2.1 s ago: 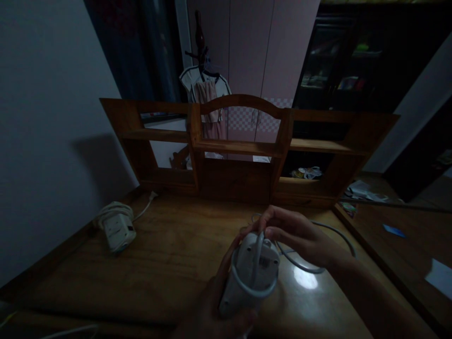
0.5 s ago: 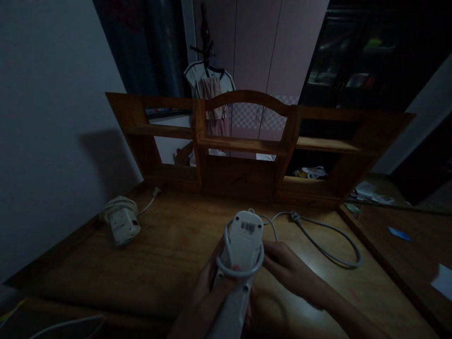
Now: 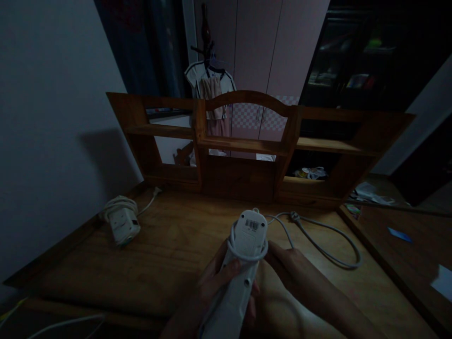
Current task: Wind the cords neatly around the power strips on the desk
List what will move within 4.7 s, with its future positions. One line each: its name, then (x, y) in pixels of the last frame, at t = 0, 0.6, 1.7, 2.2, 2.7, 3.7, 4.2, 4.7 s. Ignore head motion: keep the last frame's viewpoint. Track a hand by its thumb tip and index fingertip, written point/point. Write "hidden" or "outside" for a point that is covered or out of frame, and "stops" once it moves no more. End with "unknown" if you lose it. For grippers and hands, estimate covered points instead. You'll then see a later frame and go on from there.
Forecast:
white power strip with gray cord: (239, 273) (242, 273) (164, 260) (180, 276) (187, 259) (250, 277) (268, 312) (247, 280)
left hand: (240, 258)/(244, 237) (251, 262)/(241, 229) (175, 247)/(162, 236) (185, 275)/(163, 253) (184, 250)/(178, 236) (261, 279)/(263, 262) outside/(261, 294) (250, 312)/(236, 255)
right hand: (265, 256)/(259, 257) (285, 263)/(267, 253) (306, 250)/(309, 257) (259, 264)/(258, 238) (221, 266)/(217, 261) (251, 283)/(252, 278) (253, 289)/(257, 271) (253, 264)/(261, 270)

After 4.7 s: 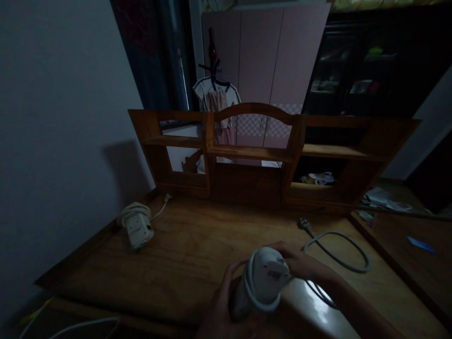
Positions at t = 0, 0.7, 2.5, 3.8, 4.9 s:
white power strip with gray cord: (259, 284) (240, 277) (265, 275) (286, 324) (215, 267)
left hand: (264, 315)/(247, 259) (240, 264)/(242, 270) unknown
right hand: (265, 268)/(272, 275) (284, 283)/(270, 283) (268, 290)/(270, 289) (271, 291)/(273, 290) (273, 248)/(272, 258)

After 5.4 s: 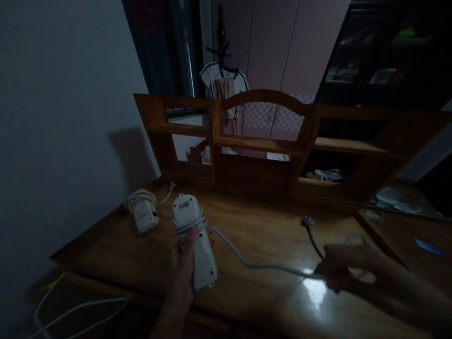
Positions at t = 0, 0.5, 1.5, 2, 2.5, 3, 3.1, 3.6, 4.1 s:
white power strip with gray cord: (194, 241) (202, 262) (238, 248) (259, 286) (281, 311) (290, 305) (290, 304) (290, 314) (226, 254)
left hand: (198, 230)/(205, 235) (183, 251)/(222, 246) (246, 248)/(237, 238) (264, 306)/(269, 269) unknown
right hand: (328, 281)/(320, 278) (309, 249)/(296, 242) (274, 279)/(257, 275) (269, 287)/(261, 290) (278, 294)/(273, 287) (288, 279)/(276, 275) (287, 277)/(276, 274) (281, 272)/(277, 271) (273, 271)/(266, 267)

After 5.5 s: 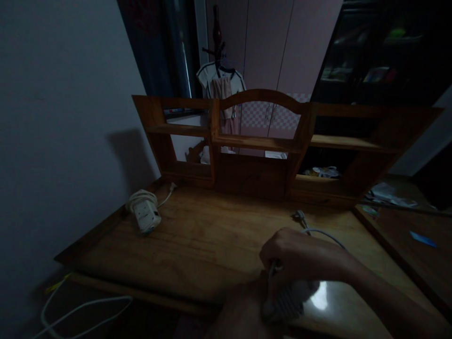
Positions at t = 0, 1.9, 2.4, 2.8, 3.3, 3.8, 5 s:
white power strip with gray cord: (285, 301) (275, 296) (274, 293) (271, 290) (270, 289) (272, 286) (275, 286)
left hand: (280, 311)/(282, 290) (249, 307)/(262, 275) (249, 296)/(262, 265) (247, 280)/(260, 263) (251, 286)/(264, 264) (249, 286)/(262, 263) (254, 289)/(262, 260)

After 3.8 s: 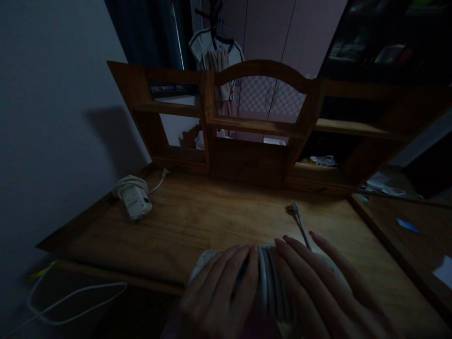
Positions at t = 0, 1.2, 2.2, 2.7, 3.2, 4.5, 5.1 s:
white power strip with gray cord: (268, 282) (272, 282) (253, 252) (237, 248) (237, 235) (291, 305) (298, 304)
left hand: (244, 281)/(259, 257) (248, 283)/(259, 253) (269, 276)/(257, 248) unknown
right hand: (307, 301)/(277, 265) (311, 307)/(280, 267) (293, 224)/(272, 215) (268, 248)/(268, 257) (279, 246)/(283, 252) (289, 314)/(288, 297) (278, 262)/(279, 256)

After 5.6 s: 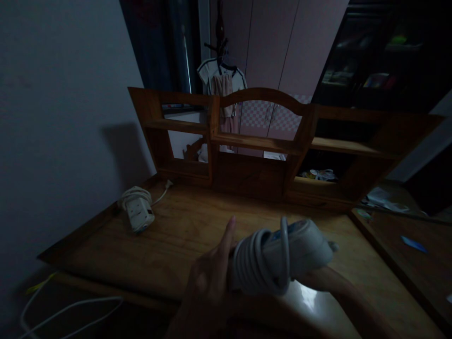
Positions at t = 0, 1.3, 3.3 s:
white power strip with gray cord: (261, 262) (230, 245) (299, 320)
left hand: (248, 269)/(233, 226) (235, 236)/(238, 244) unknown

